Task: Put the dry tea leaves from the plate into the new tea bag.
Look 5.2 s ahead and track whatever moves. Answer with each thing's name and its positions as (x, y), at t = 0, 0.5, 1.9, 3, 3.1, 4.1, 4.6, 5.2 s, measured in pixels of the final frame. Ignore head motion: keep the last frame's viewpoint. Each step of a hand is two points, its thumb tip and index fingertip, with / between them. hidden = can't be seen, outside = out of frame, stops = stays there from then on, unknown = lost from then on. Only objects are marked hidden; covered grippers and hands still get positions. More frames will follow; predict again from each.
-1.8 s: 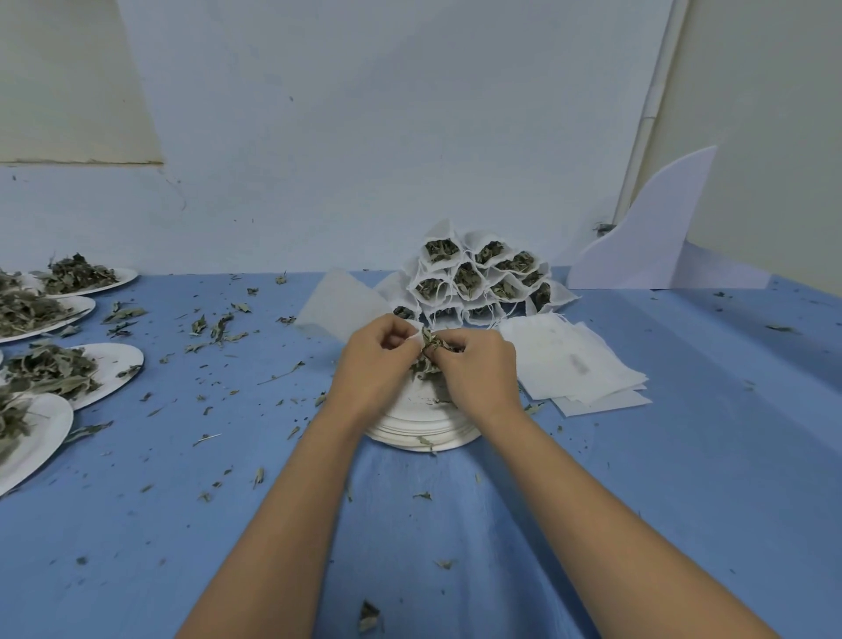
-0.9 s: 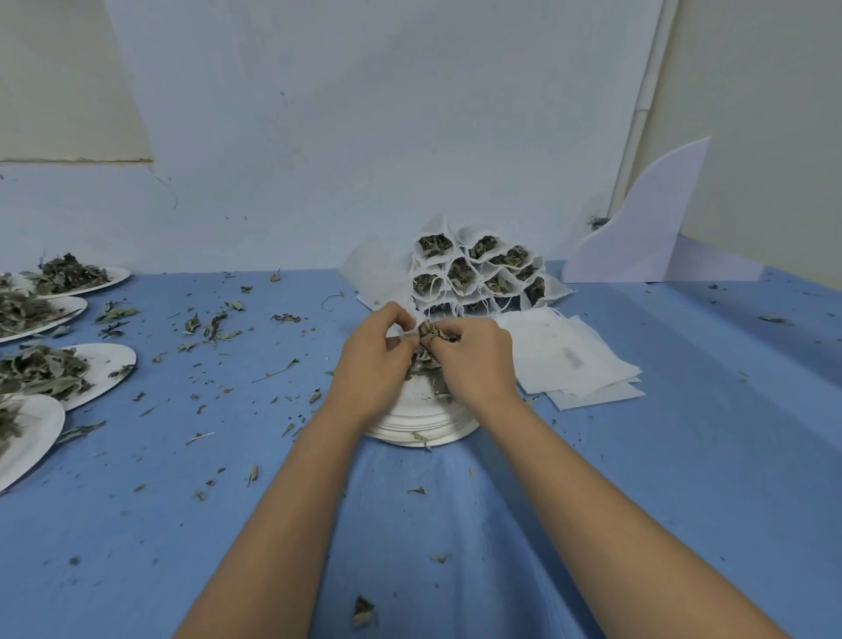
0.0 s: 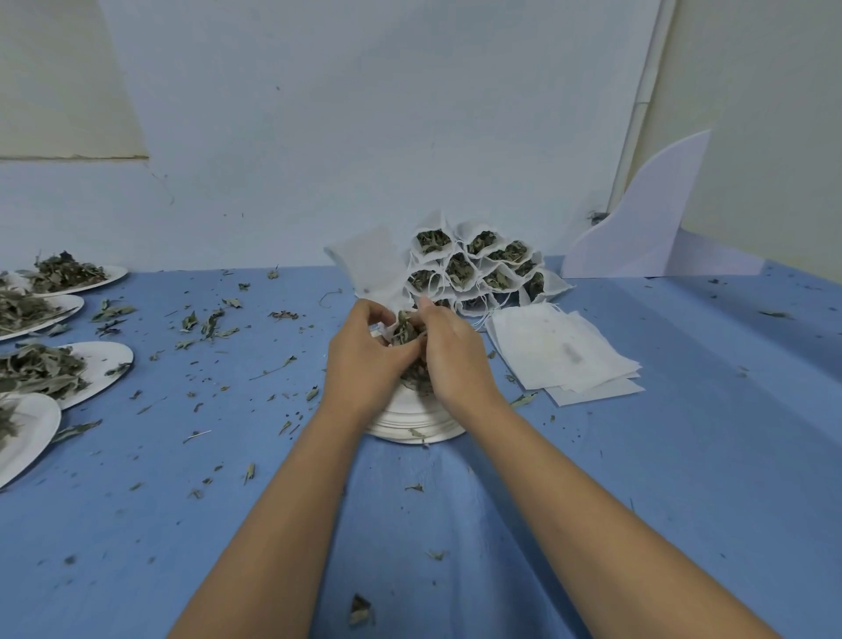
white drawstring tea bag: (372, 267) (390, 273) (376, 297) (387, 291) (387, 290) (395, 286) (388, 303) (405, 302)
clump of dry tea leaves: (405, 328) (402, 319) (382, 350) (378, 328) (372, 328) (405, 325) (406, 318) (407, 310)
left hand: (424, 337)/(398, 318) (407, 325)/(386, 319) (355, 346)/(351, 333) (389, 319)/(366, 314) (384, 319)/(365, 318) (417, 322)/(390, 310) (377, 335)/(367, 320) (409, 320)/(386, 296)
right hand: (422, 295)/(401, 325) (426, 316)/(423, 296) (403, 350)/(404, 351) (407, 324)/(403, 326) (406, 326)/(399, 329) (419, 308)/(417, 306) (400, 336)/(399, 334) (425, 301)/(422, 301)

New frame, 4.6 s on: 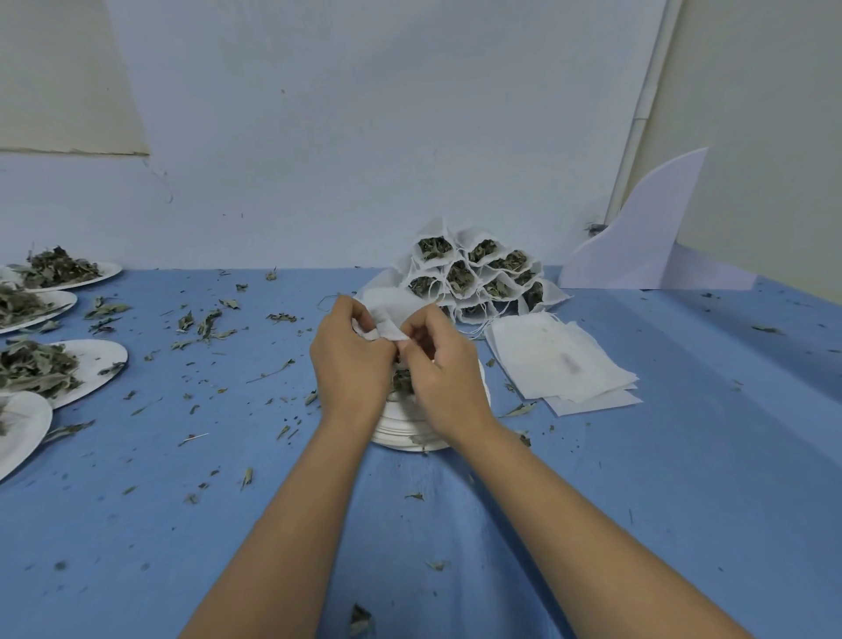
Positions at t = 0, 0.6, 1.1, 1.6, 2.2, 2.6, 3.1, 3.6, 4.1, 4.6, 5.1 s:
white drawstring tea bag: (391, 310) (408, 308) (375, 325) (396, 310) (406, 316) (400, 322) (392, 307) (354, 302) (343, 301) (334, 297) (327, 301)
clump of dry tea leaves: (408, 324) (409, 316) hidden hidden (406, 327) (400, 341) (376, 324) (352, 306) (340, 303) (330, 300) (325, 304)
clump of dry tea leaves: (401, 382) (401, 382) (401, 382) (401, 382) (401, 382) (401, 382) (401, 382) (399, 375) (382, 361) (403, 370) (397, 361)
left hand: (379, 341)/(369, 326) (411, 326)/(389, 302) (362, 334)/(345, 329) (369, 323)/(377, 310) (383, 321)/(374, 321) (378, 343)/(379, 330) (410, 342)/(405, 332) (327, 303)/(323, 308) (318, 302)/(315, 307) (310, 300)/(308, 306) (305, 307)/(298, 310)
right hand: (402, 342)/(402, 341) (428, 308)/(425, 308) (387, 335)/(385, 335) (406, 334)/(411, 314) (421, 319)/(433, 304) (413, 333)/(418, 310) (424, 326)/(423, 315) (383, 393)/(399, 321) (378, 356)/(366, 346) (413, 327)/(407, 304) (377, 387)/(374, 321)

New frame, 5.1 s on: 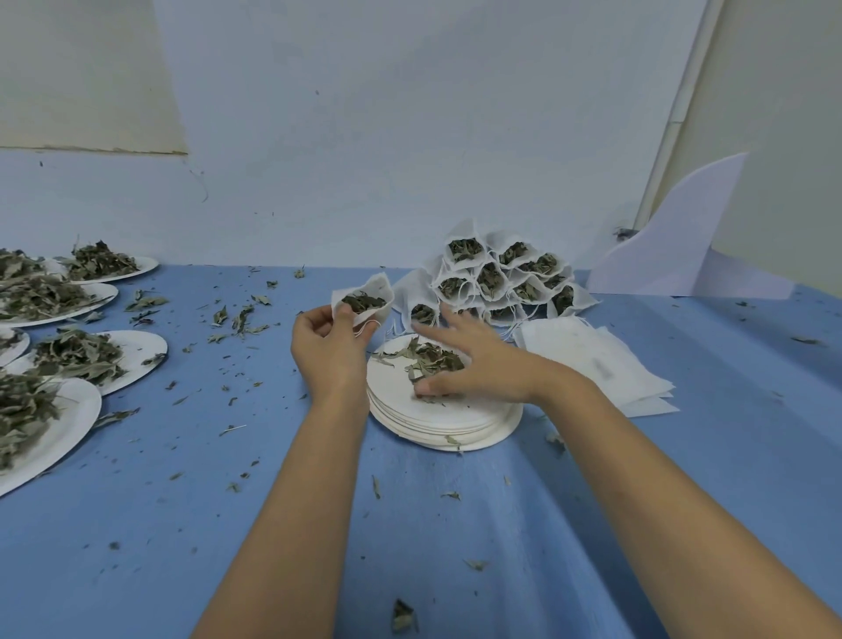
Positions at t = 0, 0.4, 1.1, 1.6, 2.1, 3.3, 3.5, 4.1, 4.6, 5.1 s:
white drawstring tea bag: (364, 299) (367, 302) (385, 305) (370, 311) (404, 312) (400, 308) (416, 304) (444, 305) (415, 315) (413, 325)
clump of dry tea leaves: (362, 302) (365, 303) (382, 305) hidden hidden hidden hidden hidden hidden hidden
clump of dry tea leaves: (432, 361) (408, 364) (454, 345) (436, 329) (480, 338) (420, 313) (430, 307) (449, 325) hidden hidden
left hand: (342, 304)/(336, 307) (341, 303)/(340, 307) (362, 300)/(361, 304) (412, 302)/(415, 309) (476, 335)/(478, 329) (411, 320)/(404, 322) (426, 318)/(414, 317) (438, 313)/(450, 297) (426, 313)/(409, 308) (412, 328)/(403, 322)
right hand: (413, 385)/(408, 320) (394, 374)/(388, 344) (444, 331)/(442, 323) (440, 334)/(433, 327) (472, 328)/(456, 327) (437, 315)/(421, 306) (439, 303)/(444, 297) (447, 315)/(454, 303) (443, 320)/(430, 304) (435, 326)/(422, 318)

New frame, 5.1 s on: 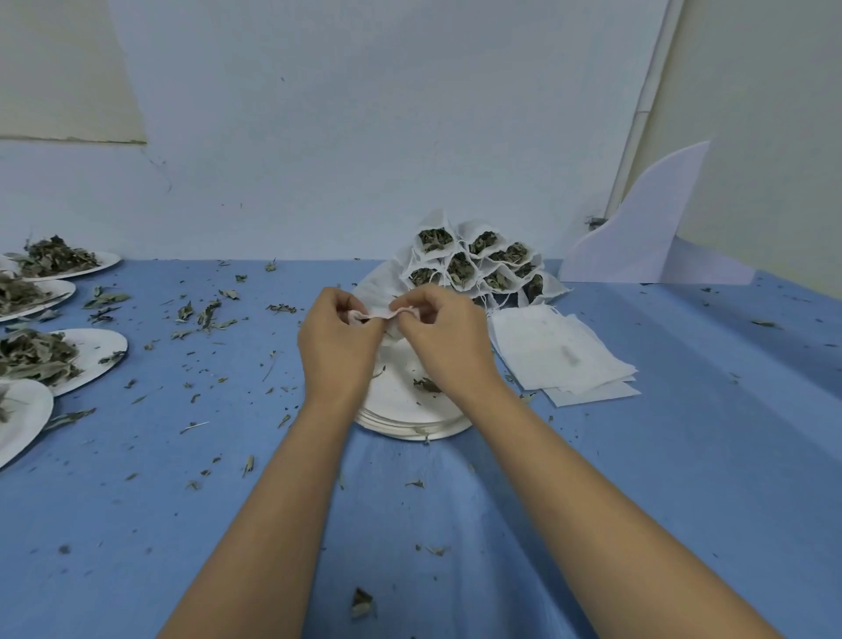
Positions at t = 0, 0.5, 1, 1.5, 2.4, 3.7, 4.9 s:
white drawstring tea bag: (378, 316) (424, 313) (375, 298) (384, 304) (367, 288) (416, 297) (453, 214)
left hand: (377, 319)/(367, 313) (418, 331)/(427, 307) (353, 302)/(355, 289) (358, 308)/(361, 295) (424, 318)/(423, 301) (366, 323)/(384, 307) (417, 198)/(425, 187)
right hand: (399, 316)/(387, 309) (423, 314)/(438, 310) (400, 342)/(421, 305) (416, 373)/(406, 371) (430, 323)/(414, 325) (433, 297)/(428, 269) (478, 207)/(482, 191)

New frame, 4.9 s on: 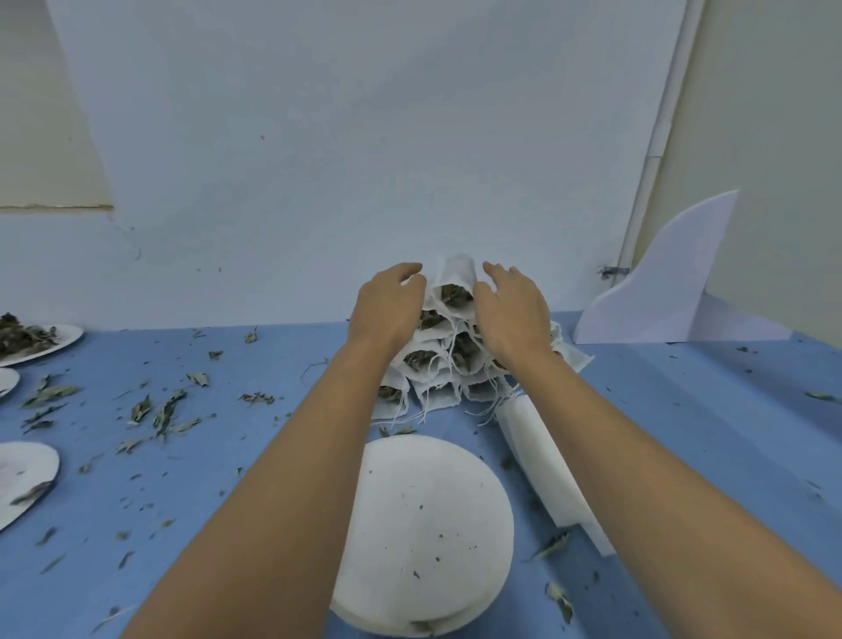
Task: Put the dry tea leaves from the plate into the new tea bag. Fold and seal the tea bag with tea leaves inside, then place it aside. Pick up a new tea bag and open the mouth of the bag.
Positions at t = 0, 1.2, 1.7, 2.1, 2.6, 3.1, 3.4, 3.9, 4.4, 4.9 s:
paper plate of dry leaves: (16, 480) (16, 480) (23, 478) (32, 476) (50, 471) (69, 467) (191, 507) outside outside outside
left hand: (412, 275)/(421, 259) (57, 349)/(88, 345) (39, 363)/(71, 357) (70, 376)/(101, 370) (83, 438)/(86, 437) (96, 446)/(94, 416) (204, 430)/(208, 402) (339, 477)/(339, 469) (327, 460)/(317, 433) (336, 449)/(352, 416)

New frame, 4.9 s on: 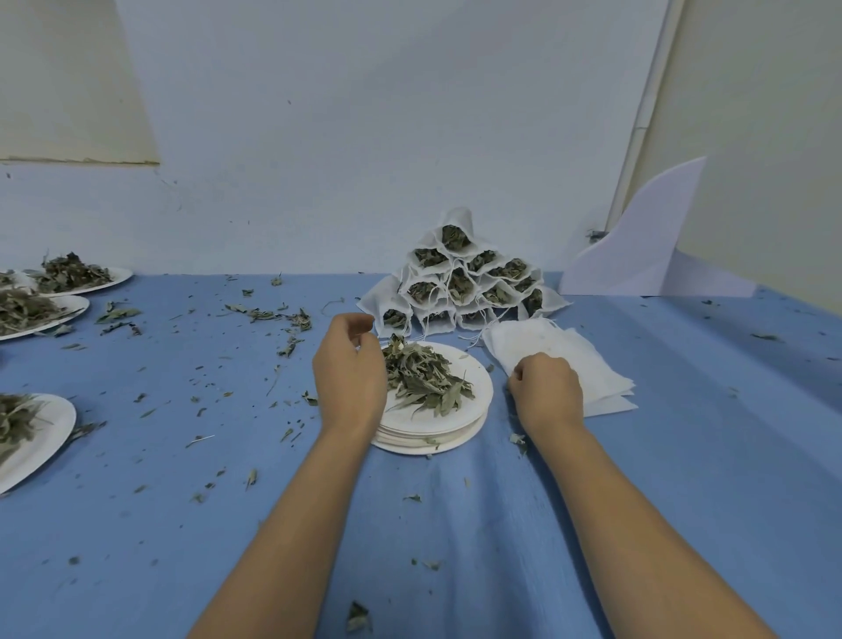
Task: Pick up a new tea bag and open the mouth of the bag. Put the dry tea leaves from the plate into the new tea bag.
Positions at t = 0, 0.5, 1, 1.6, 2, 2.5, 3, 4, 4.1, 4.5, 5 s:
white drawstring tea bag: (553, 353) (548, 353) (450, 296) (306, 274) (364, 309) (373, 307) (356, 323) (374, 323) (369, 321) (370, 327) (367, 319)
left hand: (357, 332)/(369, 312) (348, 337)/(366, 317) (387, 305)/(370, 264) (285, 266)/(282, 265) (363, 303)/(366, 288) (378, 308)/(381, 295) (357, 304)/(366, 301) (353, 321)/(367, 324) (347, 311)/(358, 314) (360, 310)/(371, 308) (357, 297)/(363, 297)
right hand: (526, 374)/(526, 388) (530, 367)/(523, 370) (498, 277)/(495, 276) (393, 251)/(393, 231) (368, 306)/(366, 284) (399, 315)/(390, 270) (387, 324)/(374, 323) (356, 331)/(394, 313) (366, 324)/(386, 314) (367, 352)/(375, 318) (350, 329)/(375, 305)

